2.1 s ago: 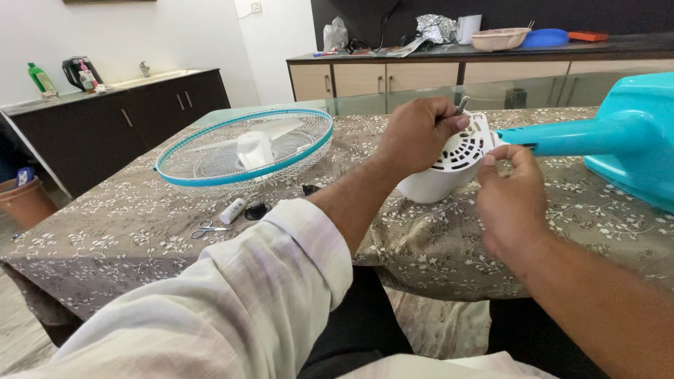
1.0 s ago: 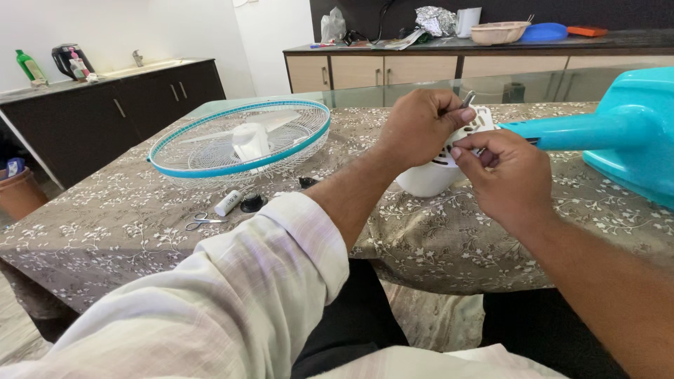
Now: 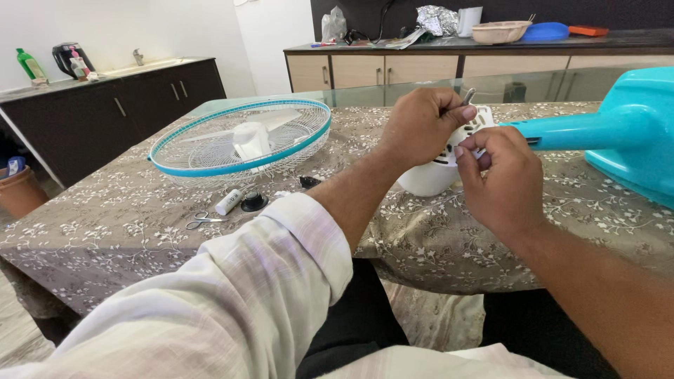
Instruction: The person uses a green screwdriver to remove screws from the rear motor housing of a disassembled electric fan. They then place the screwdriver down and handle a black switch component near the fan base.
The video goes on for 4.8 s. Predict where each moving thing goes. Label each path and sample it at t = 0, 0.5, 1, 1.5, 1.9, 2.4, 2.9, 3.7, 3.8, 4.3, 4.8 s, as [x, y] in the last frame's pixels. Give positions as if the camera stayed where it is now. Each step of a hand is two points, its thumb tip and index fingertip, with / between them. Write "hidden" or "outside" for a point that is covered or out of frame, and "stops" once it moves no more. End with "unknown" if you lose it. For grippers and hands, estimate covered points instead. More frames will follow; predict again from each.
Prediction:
teal fan body with white motor housing: [571, 132] [573, 132] [572, 133] [575, 134] [576, 133] [558, 135] [547, 137] [549, 139] [549, 140] [562, 139] [611, 126]
green screwdriver: hidden hidden hidden hidden hidden [265, 219] [265, 219] [330, 218] [339, 218] [389, 218] [502, 139]
left hand: [475, 109]/[458, 122] [476, 109]/[459, 123] [475, 109]/[459, 124] [474, 110]/[457, 123] [474, 108]/[455, 124] [472, 108]/[458, 120] [472, 108]/[459, 126] [471, 112]/[460, 124] [473, 112]/[460, 123] [468, 108]/[462, 115] [466, 98]/[460, 108]
right hand: [459, 151]/[466, 148] [454, 148]/[461, 146] [452, 149]/[464, 147] [450, 151]/[461, 149] [466, 143]/[479, 145] [373, 244]/[372, 227] [327, 261]/[324, 244] [333, 256]/[330, 238] [336, 253]/[333, 234] [381, 235]/[379, 208] [514, 118]/[512, 117]

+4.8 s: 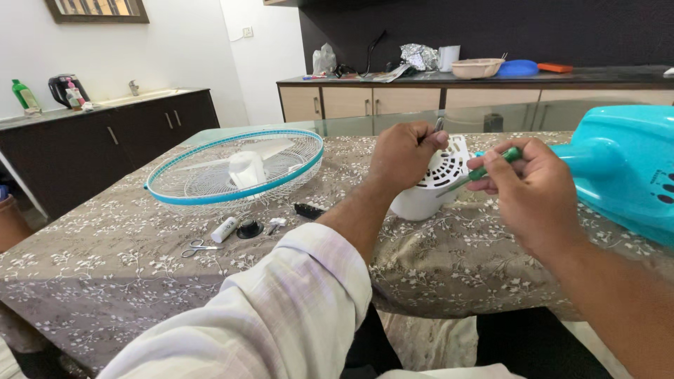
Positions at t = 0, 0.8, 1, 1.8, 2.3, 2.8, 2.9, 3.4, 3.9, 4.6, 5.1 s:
green screwdriver: [479, 172] [456, 139] [452, 137] [445, 130] [446, 139] [452, 141] stops
right hand: [489, 152]/[488, 151] [452, 133]/[470, 119] [443, 130]/[465, 106] [453, 116]/[446, 92] [445, 114]/[457, 105] [448, 118]/[472, 106] [449, 120]/[475, 102] [456, 118]/[466, 101] [455, 117]/[461, 98] [455, 122]/[466, 106] [450, 119]/[466, 99]

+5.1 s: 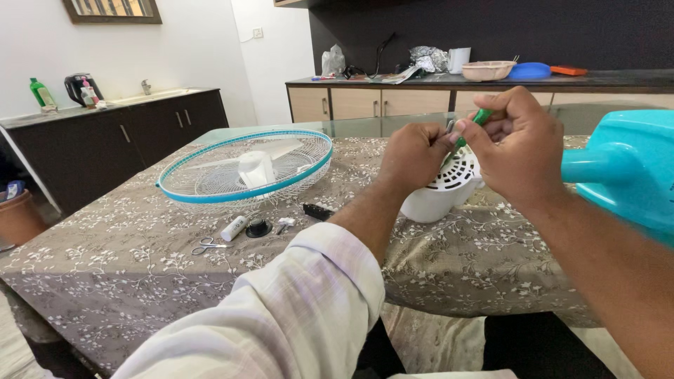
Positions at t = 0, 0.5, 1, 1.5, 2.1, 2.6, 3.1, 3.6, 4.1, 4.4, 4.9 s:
green screwdriver: [462, 140] [453, 142] [447, 142] [456, 140] [462, 141] [452, 140] [451, 144] [450, 144] [449, 145] [450, 142] [459, 149]
right hand: [461, 121]/[478, 102] [457, 123]/[468, 110] [455, 127]/[462, 106] [458, 116]/[475, 107] [464, 121]/[477, 106] [455, 127]/[461, 107] [442, 125]/[462, 113] [441, 129]/[456, 106] [447, 127]/[455, 116] [435, 130]/[457, 110] [458, 123]/[468, 113]

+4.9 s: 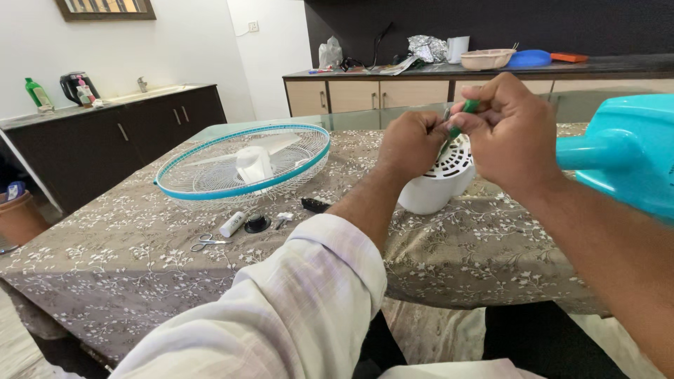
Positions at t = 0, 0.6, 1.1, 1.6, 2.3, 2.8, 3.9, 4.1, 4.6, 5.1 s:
teal fan body with white motor housing: [570, 153] [533, 156] [558, 152] [558, 154] [559, 153] [551, 155] [547, 164] [549, 161] [544, 168] [550, 170]
green screwdriver: [455, 132] [528, 127] [575, 199] [570, 207] [560, 226] stops
left hand: [454, 124]/[441, 139] [455, 123]/[447, 132] [458, 121]/[450, 131] [458, 121]/[449, 132] [457, 123]/[449, 131] [459, 138]/[454, 143] [427, 191]/[450, 224] [442, 206]/[453, 218] [448, 210]/[458, 223] [442, 212]/[453, 218]
right hand: [458, 112]/[467, 101] [545, 103]/[562, 104] [549, 208]/[574, 198] [538, 214]/[552, 213] [523, 205]/[529, 201] [497, 183]/[493, 182] [481, 204]/[467, 193] [483, 207]/[472, 195] [482, 206]/[476, 198] [494, 204]/[489, 194]

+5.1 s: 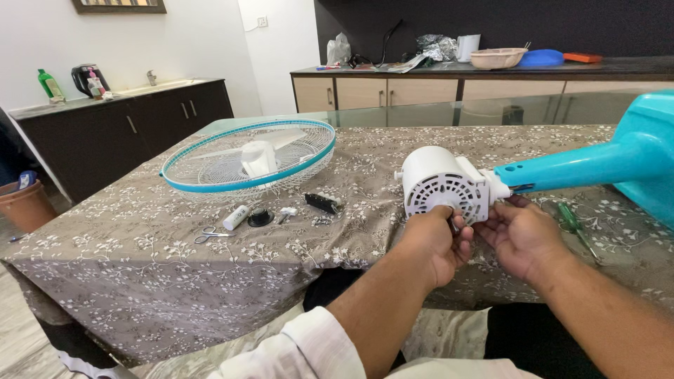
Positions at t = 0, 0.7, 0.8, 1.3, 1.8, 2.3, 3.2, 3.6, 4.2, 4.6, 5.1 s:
teal fan body with white motor housing: [560, 168] [559, 167] [559, 168] [563, 170] [568, 164] [578, 161] [583, 161] [613, 166] [607, 171] stops
left hand: [447, 209]/[459, 216] [442, 213]/[458, 227] [440, 218]/[458, 230] [444, 234]/[461, 212] [445, 188]/[459, 181] [467, 139]/[464, 137] [472, 148]/[468, 145] [475, 141]/[469, 139] [471, 151]/[465, 149] stops
right hand: [500, 202]/[495, 193] [497, 205]/[495, 203] [499, 205]/[498, 205] [506, 205]/[504, 205] [511, 205]/[510, 202] [506, 203]/[498, 201] [529, 174]/[526, 175] [516, 153]/[524, 158] [490, 161]/[490, 154] stops

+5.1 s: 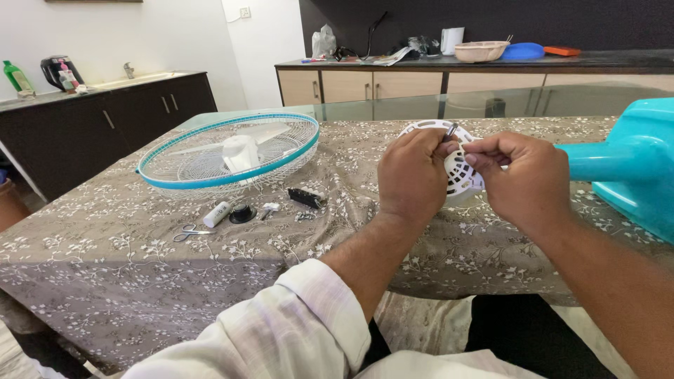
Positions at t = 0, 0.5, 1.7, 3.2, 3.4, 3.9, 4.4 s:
teal fan body with white motor housing: [581, 161] [580, 162] [571, 162] [561, 157] [512, 159] [606, 163] [606, 164]
green screwdriver: hidden hidden hidden [556, 184] [537, 142] [501, 113] [500, 111]
right hand: [468, 157]/[468, 147] [460, 164]/[463, 155] [463, 172]/[462, 164] [559, 203]/[558, 197] [543, 147]/[533, 140] [491, 119]/[533, 68] [485, 116]/[529, 71]

